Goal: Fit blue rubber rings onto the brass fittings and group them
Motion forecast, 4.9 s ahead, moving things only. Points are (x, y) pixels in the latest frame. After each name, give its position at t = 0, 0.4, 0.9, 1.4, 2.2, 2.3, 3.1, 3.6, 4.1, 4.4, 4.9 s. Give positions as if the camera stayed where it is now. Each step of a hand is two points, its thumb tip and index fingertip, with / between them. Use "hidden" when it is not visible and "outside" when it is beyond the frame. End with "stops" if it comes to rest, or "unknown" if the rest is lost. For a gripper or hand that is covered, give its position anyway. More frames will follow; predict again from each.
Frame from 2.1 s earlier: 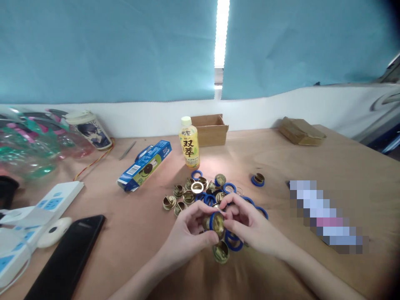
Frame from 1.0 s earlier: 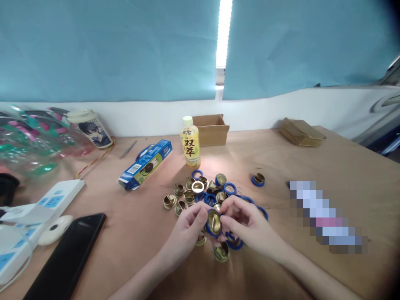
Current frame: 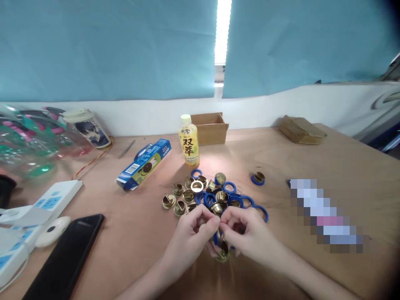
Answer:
brass fitting with blue ring: (216, 235) (215, 234) (217, 222) (217, 223) (211, 217) (212, 220) (261, 188) (265, 187) (270, 186) stops
blue rubber ring: hidden hidden hidden hidden hidden hidden (235, 204) (235, 204) (236, 200) (241, 194) (233, 202)
left hand: (221, 218)/(216, 228) (219, 217)/(216, 225) (217, 212)/(216, 212) (220, 224)/(219, 217) (219, 227)/(213, 205) (218, 227)/(215, 206) (213, 220)/(219, 210) (213, 220)/(222, 210) (213, 219)/(220, 210) (213, 217)/(219, 204) (211, 218)/(216, 208)
right hand: (218, 228)/(224, 235) (214, 229)/(222, 237) (216, 219)/(225, 222) (222, 223)/(229, 214) (223, 224)/(223, 212) (221, 225)/(219, 215) (264, 183)/(268, 189) (252, 184)/(250, 185) (237, 192)/(237, 196) (241, 186)/(240, 192) (233, 195)/(232, 199)

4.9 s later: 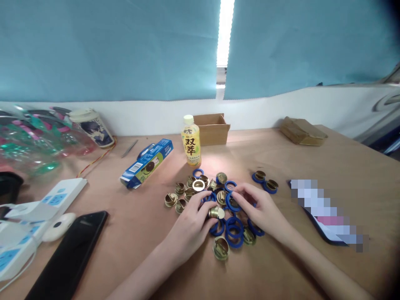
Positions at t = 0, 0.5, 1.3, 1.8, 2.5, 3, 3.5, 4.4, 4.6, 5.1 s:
blue rubber ring: (234, 201) (236, 201) (222, 212) (220, 212) (221, 214) (219, 212) (223, 216) (220, 210) stops
brass fitting: (217, 213) (216, 210) (222, 215) (220, 215) (221, 216) (220, 214) (225, 218) (221, 211) stops
left hand: (212, 216)/(218, 206) (217, 220)/(218, 205) (222, 216)/(223, 198) (217, 211)/(224, 200) (219, 210)/(224, 204) (217, 207)/(221, 201) (224, 216)/(224, 209) (227, 220)/(221, 202) (227, 222)/(220, 200) (226, 224)/(222, 201)
right hand: (234, 194)/(233, 198) (236, 193)/(235, 196) (224, 207)/(232, 212) (224, 207)/(232, 214) (225, 201)/(228, 207) (225, 208)/(225, 217) (225, 206)/(226, 216) (225, 210)/(227, 220) (224, 212)/(226, 222) (225, 206)/(225, 219)

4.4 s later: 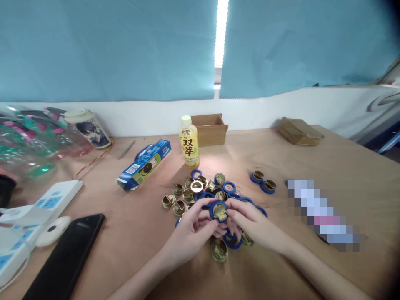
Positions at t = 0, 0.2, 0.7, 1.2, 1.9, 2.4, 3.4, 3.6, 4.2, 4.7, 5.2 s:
left hand: (225, 221)/(219, 203) (226, 224)/(218, 201) (224, 226)/(220, 202) (217, 211)/(222, 210) (220, 220)/(219, 199) (222, 226)/(214, 206) (224, 229)/(217, 209) (224, 230)/(218, 211) (223, 229)/(217, 209) stops
right hand: (224, 211)/(226, 221) (223, 213)/(224, 223) (223, 207)/(224, 220) (225, 211)/(226, 222) (223, 219)/(213, 218) (246, 187)/(245, 186) (240, 188)/(240, 190) (240, 187)/(242, 191) (241, 190)/(244, 193) (242, 186)/(244, 191) (236, 187)/(243, 193)

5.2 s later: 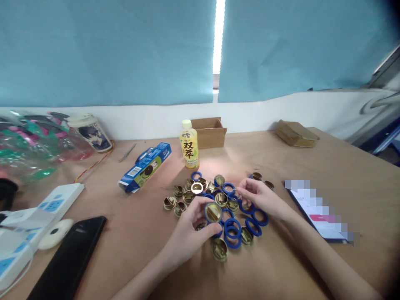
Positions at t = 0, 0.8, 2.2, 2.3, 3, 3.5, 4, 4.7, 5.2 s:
blue rubber ring: (213, 212) (213, 212) (215, 219) (216, 219) (216, 221) (216, 224) (218, 225) (219, 227) (215, 220)
brass fitting: (213, 212) (213, 212) (217, 219) (217, 219) (218, 221) (216, 224) (214, 226) (215, 228) (217, 220)
left hand: (221, 228)/(215, 208) (222, 226)/(216, 206) (228, 238)/(217, 212) (228, 238)/(218, 211) (226, 239)/(218, 212) (227, 237)/(219, 213) (224, 237)/(222, 217) (221, 235)/(222, 219) (223, 232)/(219, 212)
right hand: (236, 188)/(243, 194) (233, 188)/(242, 195) (227, 213)/(230, 216) (227, 213)/(228, 216) (227, 210)/(227, 215) (221, 219)/(226, 224) (218, 226)/(224, 228) (219, 223)/(226, 228) (218, 212)/(221, 222)

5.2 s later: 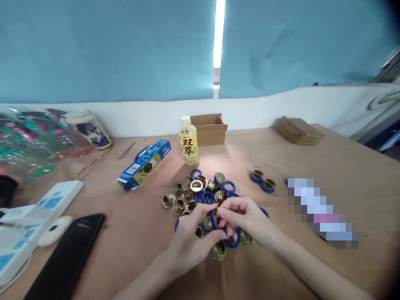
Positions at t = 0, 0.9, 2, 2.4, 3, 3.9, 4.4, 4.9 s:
blue rubber ring: (214, 219) (216, 219) (215, 215) (217, 220) (210, 219) (251, 183) stops
brass fitting: (216, 219) (216, 220) (217, 215) (219, 220) (211, 218) (253, 179) (253, 180) (253, 182)
left hand: (222, 231)/(218, 211) (220, 230)/(221, 213) (225, 226)/(218, 207) (230, 238)/(220, 209) (217, 226)/(215, 212) (217, 223)/(224, 215) (215, 221)/(223, 215) (215, 219)/(224, 217)
right hand: (217, 211)/(220, 221) (215, 212)/(222, 224) (219, 212)/(226, 205) (220, 217)/(225, 206) (221, 226)/(223, 216) (255, 178)/(259, 186) (249, 184)/(248, 185) (235, 197)/(234, 200)

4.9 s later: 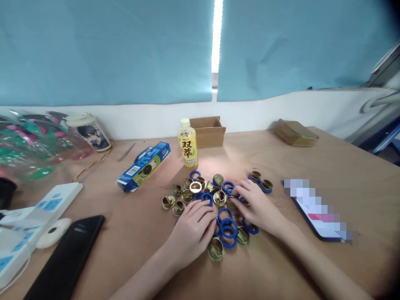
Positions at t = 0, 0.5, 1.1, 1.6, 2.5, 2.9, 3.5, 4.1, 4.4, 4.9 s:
blue rubber ring: (234, 199) (218, 206) (214, 212) (219, 207) (215, 216) (216, 211) (217, 213) (215, 207) (214, 207) (212, 203)
brass fitting: hidden (212, 213) (211, 221) (212, 220) (214, 217) (217, 212) (217, 214) (215, 208) (215, 208) (212, 203)
left hand: (214, 219)/(222, 217) (213, 220)/(213, 198) (218, 224)/(216, 211) (217, 224)/(216, 207) (217, 224)/(214, 207) (218, 219)/(219, 206) (220, 218)/(218, 200) (217, 213)/(214, 198) (214, 210)/(211, 196) (213, 207)/(209, 196)
right hand: (233, 198)/(233, 200) (227, 217)/(218, 216) (219, 226)/(216, 222) (222, 217)/(224, 217) (218, 207)/(221, 218) (222, 203)/(226, 214) (222, 202)/(226, 212) (225, 198)/(227, 202) (224, 196)/(230, 198) (222, 198)/(222, 210)

